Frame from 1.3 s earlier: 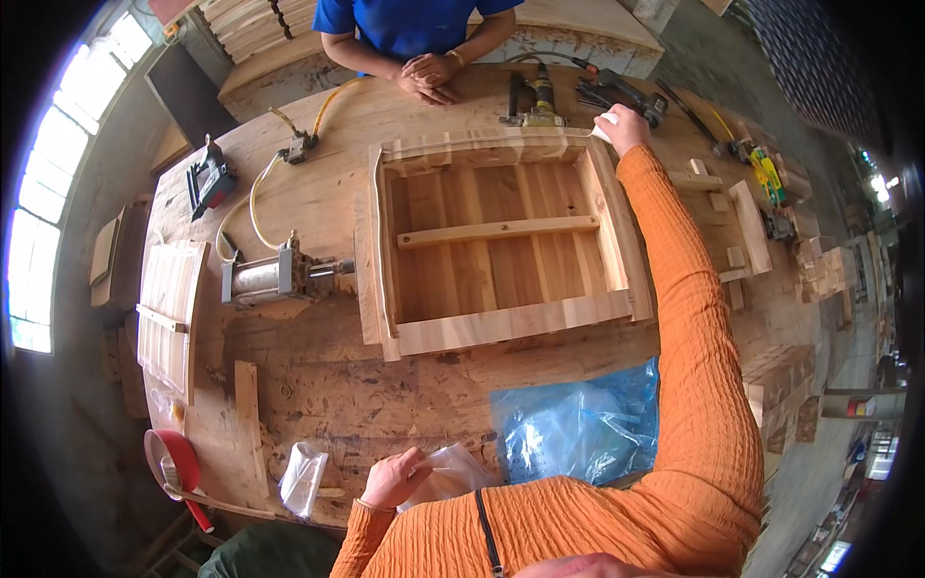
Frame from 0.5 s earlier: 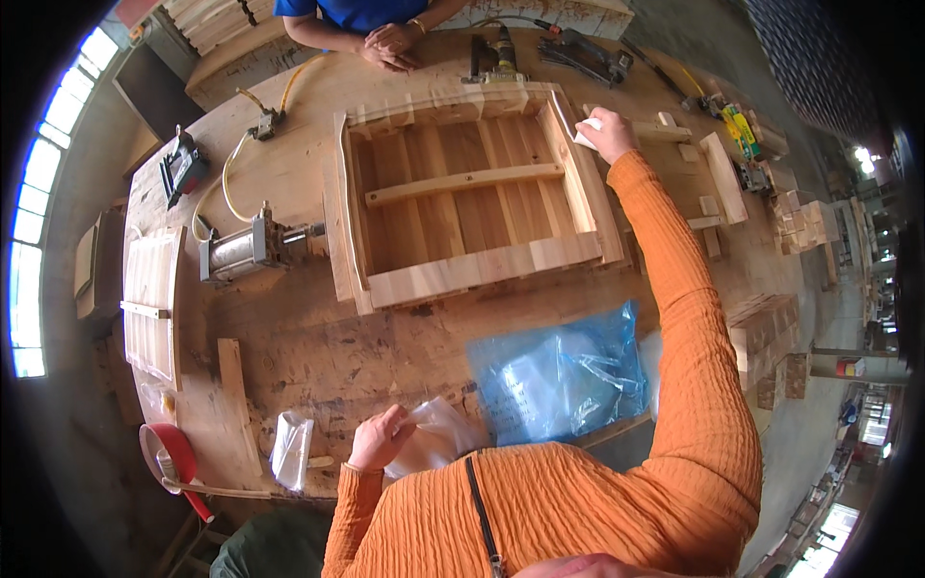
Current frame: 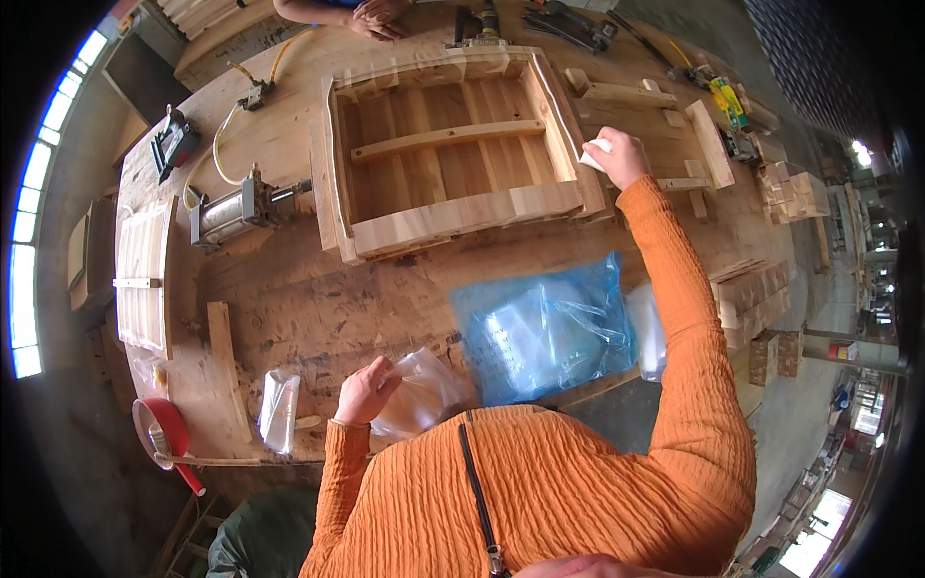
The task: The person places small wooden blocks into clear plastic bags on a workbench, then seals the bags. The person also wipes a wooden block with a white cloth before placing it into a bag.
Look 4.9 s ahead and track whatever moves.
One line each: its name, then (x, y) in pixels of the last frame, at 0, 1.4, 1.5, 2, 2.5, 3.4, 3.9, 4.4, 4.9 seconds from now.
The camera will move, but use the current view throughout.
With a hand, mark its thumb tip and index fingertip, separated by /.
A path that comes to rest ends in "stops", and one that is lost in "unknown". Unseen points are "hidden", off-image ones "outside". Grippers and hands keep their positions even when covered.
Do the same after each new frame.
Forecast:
small white cloth: (596, 153) (393, 209) (374, 211) (405, 192) (643, 298) hidden hidden hidden hidden
left hand: (399, 380)/(388, 370) (404, 373)/(395, 362) (406, 373)/(394, 361) (406, 373)/(395, 362) (393, 364)/(389, 336) (657, 294)/(653, 282) (676, 375)/(680, 370) (618, 489)/(620, 487) (619, 542)/(621, 540)
right hand: (586, 144)/(598, 145) (382, 209)/(398, 198) (360, 214)/(378, 202) (390, 194)/(396, 174) (655, 284)/(642, 285) (688, 338)/(675, 331) (639, 542)/(638, 535) outside outside

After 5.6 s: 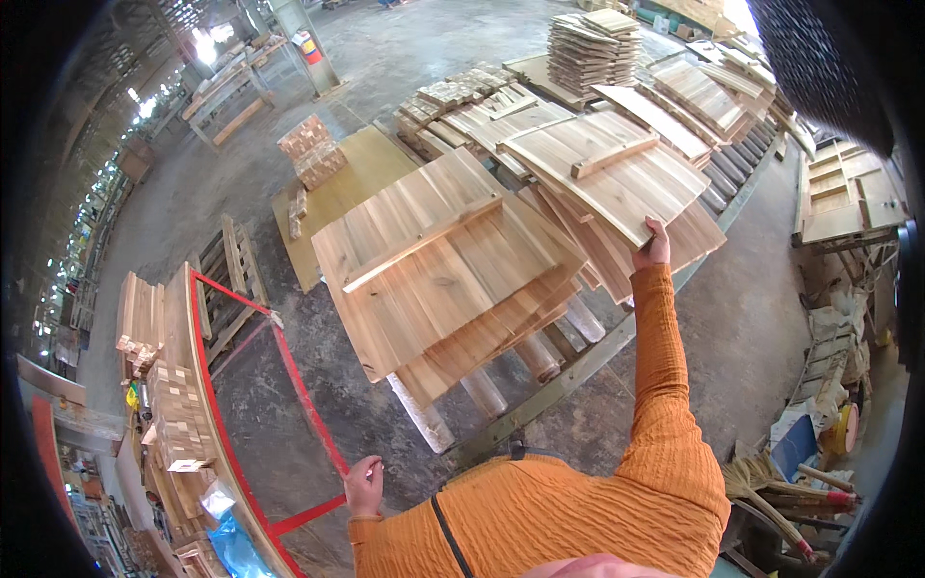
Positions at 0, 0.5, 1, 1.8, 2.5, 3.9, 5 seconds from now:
wooden panel with cross batten: (610, 168) (356, 207) (200, 451) (169, 545) hidden hidden outside
stack of clear plastic bags: outside outside outside outside outside outside (289, 547)
left hand: (379, 463)/(377, 459) (355, 518)/(354, 520) outside outside outside outside (260, 574)/(254, 563)
right hand: (647, 215)/(644, 210) (478, 322)/(468, 305) (225, 484)/(217, 469) (153, 530)/(156, 537) outside outside (279, 541)/(280, 534)

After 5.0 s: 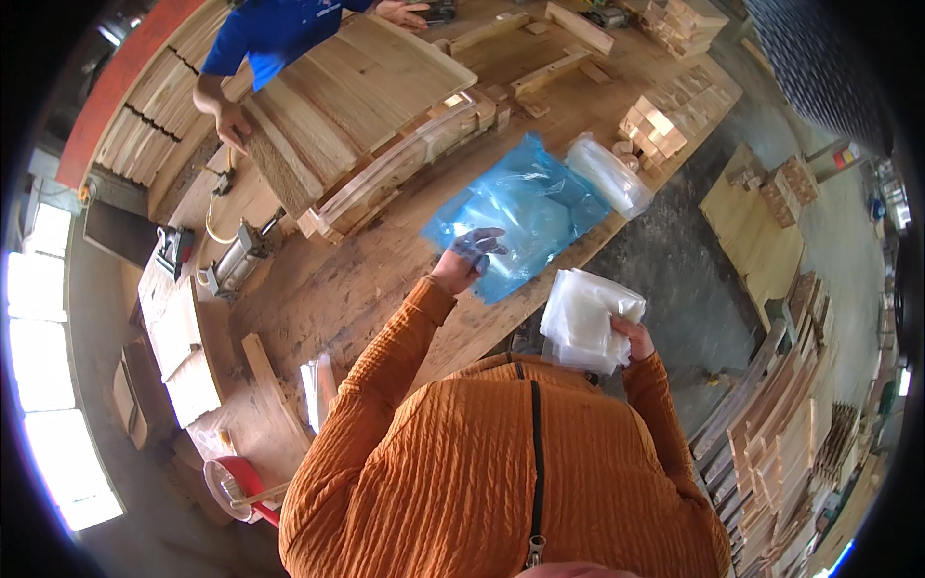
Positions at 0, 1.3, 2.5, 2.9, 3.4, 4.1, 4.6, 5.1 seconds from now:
stack of clear plastic bags: (588, 319) (602, 276) (525, 205) (411, 322) (389, 327) (385, 306) (396, 295) (372, 311)
loose bunch of clear plastic bags: hidden hidden (390, 317) (361, 344) (354, 311) (405, 358) (438, 348) (417, 309)
blue plastic bag: (517, 214) (535, 204) (457, 244) stops
left hand: (484, 243)/(499, 229) (537, 204)/(547, 186) (380, 327)/(383, 317) (365, 338)/(368, 327) (373, 314)/(386, 308) (361, 325)/(375, 311) (365, 315)/(374, 304) (353, 326)/(361, 316)
right hand: (613, 319)/(602, 303) (626, 271)/(607, 256) (551, 200)/(528, 193) (418, 288)/(404, 287) (394, 312)/(384, 299) (399, 289)/(391, 269) (430, 318)/(424, 300) (471, 281)/(456, 266)

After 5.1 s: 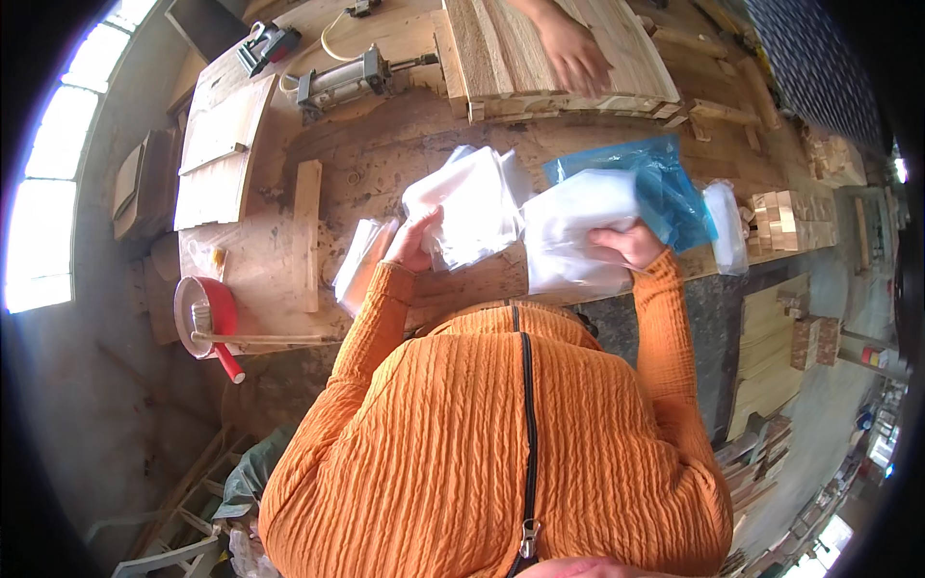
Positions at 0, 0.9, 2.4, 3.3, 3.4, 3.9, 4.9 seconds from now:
stack of clear plastic bags: (468, 205) (497, 192) (496, 226) (477, 166) (471, 157) (500, 170) (513, 234)
loose bunch of clear plastic bags: (578, 234) (515, 243) stops
left hand: (438, 209)/(448, 203) (483, 231)/(494, 218) (474, 239)/(484, 226) (460, 183)/(462, 144) (452, 174)/(460, 142) (486, 192)/(486, 176) (481, 220)/(492, 201)
right hand: (596, 236)/(589, 213) (523, 221)/(526, 204) (529, 195)/(527, 186) (515, 163)/(514, 146) (517, 157)/(517, 141) (511, 163)/(509, 164) (536, 231)/(521, 224)

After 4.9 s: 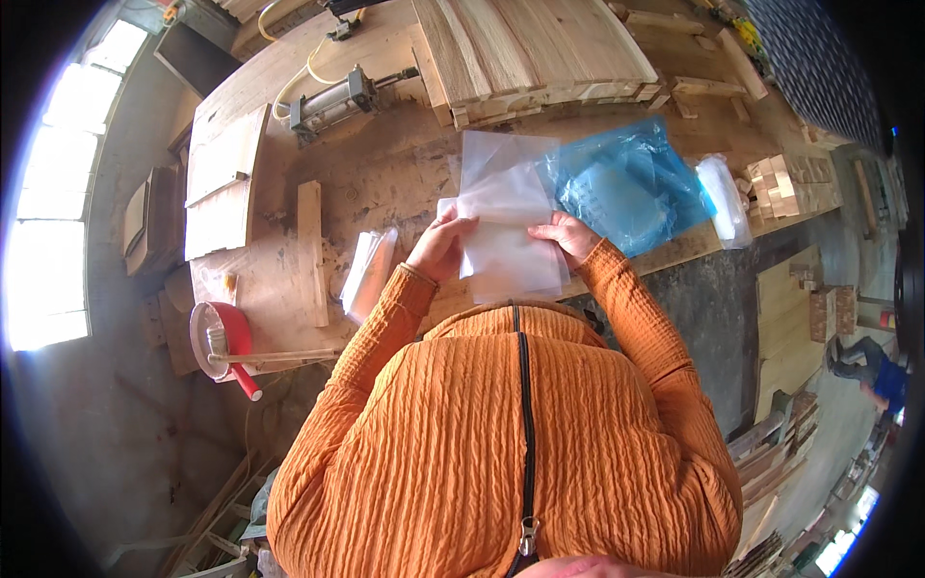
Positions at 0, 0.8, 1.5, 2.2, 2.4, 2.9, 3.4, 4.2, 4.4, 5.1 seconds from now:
stack of clear plastic bags: (509, 231) (536, 225) (513, 273) (474, 248) (531, 247) (521, 217) (498, 226) (485, 236) (490, 230) (472, 243)
loose bunch of clear plastic bags: (506, 237) (506, 237) (506, 237) (506, 237) (506, 237) (506, 237) (506, 237) (526, 262) (533, 257) (528, 245)
blue plastic bag: (629, 185) (629, 185) (629, 185) (627, 184) (632, 177) (650, 182) (630, 185) stops
left hand: (476, 221)/(486, 201) (468, 191)/(491, 182) (479, 273)/(480, 247) (452, 264)/(454, 248) (508, 251)/(510, 236) (614, 187)/(619, 177) (437, 218)/(428, 212) (455, 240)/(450, 224) (455, 233)/(449, 212) (438, 210)/(442, 204)
right hand: (532, 226)/(517, 221) (578, 205)/(572, 218) (549, 270)/(537, 255) (601, 214)/(599, 192) (611, 192)/(616, 186) (618, 210)/(620, 201) (528, 217)/(523, 197) (539, 258)/(536, 248) (550, 254)/(548, 243) (496, 228)/(486, 223)

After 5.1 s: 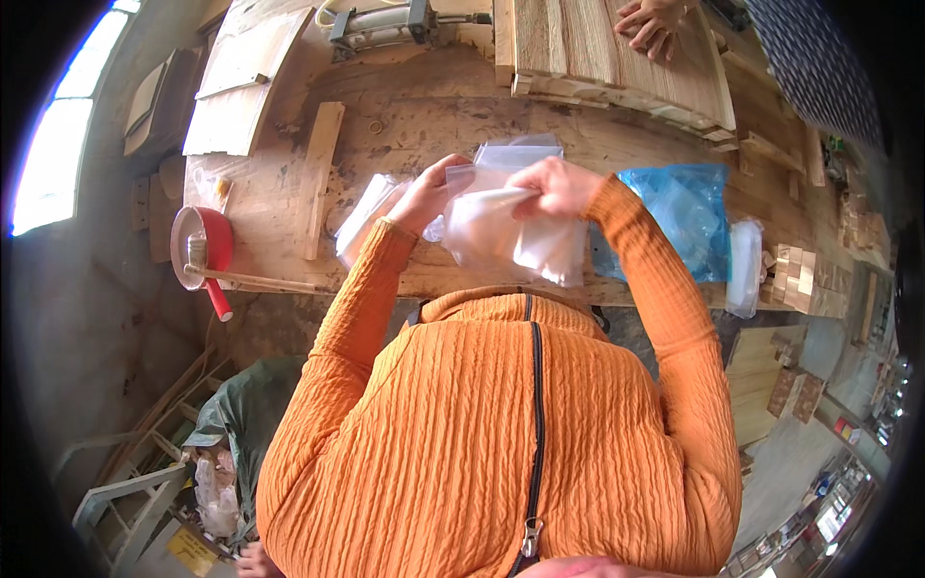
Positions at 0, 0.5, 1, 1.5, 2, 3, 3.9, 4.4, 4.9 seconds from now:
stack of clear plastic bags: (494, 224) (490, 209) (476, 184) (492, 211) (494, 198) (441, 118) (356, 247) (395, 300) (423, 260)
loose bunch of clear plastic bags: (552, 249) (551, 240) (551, 240) (551, 240) (551, 240) (506, 219) (536, 176) stops
single clear plastic bag: (520, 150) (528, 152) (568, 127) (512, 149) hidden hidden hidden hidden hidden
left hand: (468, 175)/(473, 168) (470, 211)/(474, 188) (451, 191)/(454, 175) (469, 200)/(480, 178) (486, 192)/(492, 167) (423, 133)/(420, 115) (320, 272)/(336, 248) (381, 319)/(384, 296) (428, 281)/(413, 259)
right hand: (524, 217)/(515, 207) (542, 147)/(540, 132) (613, 130)/(613, 130) (520, 210)/(522, 196) (509, 167)/(510, 131) (540, 198)/(536, 193) (425, 224)/(421, 161) (440, 203)/(442, 186) (447, 152)/(426, 155)

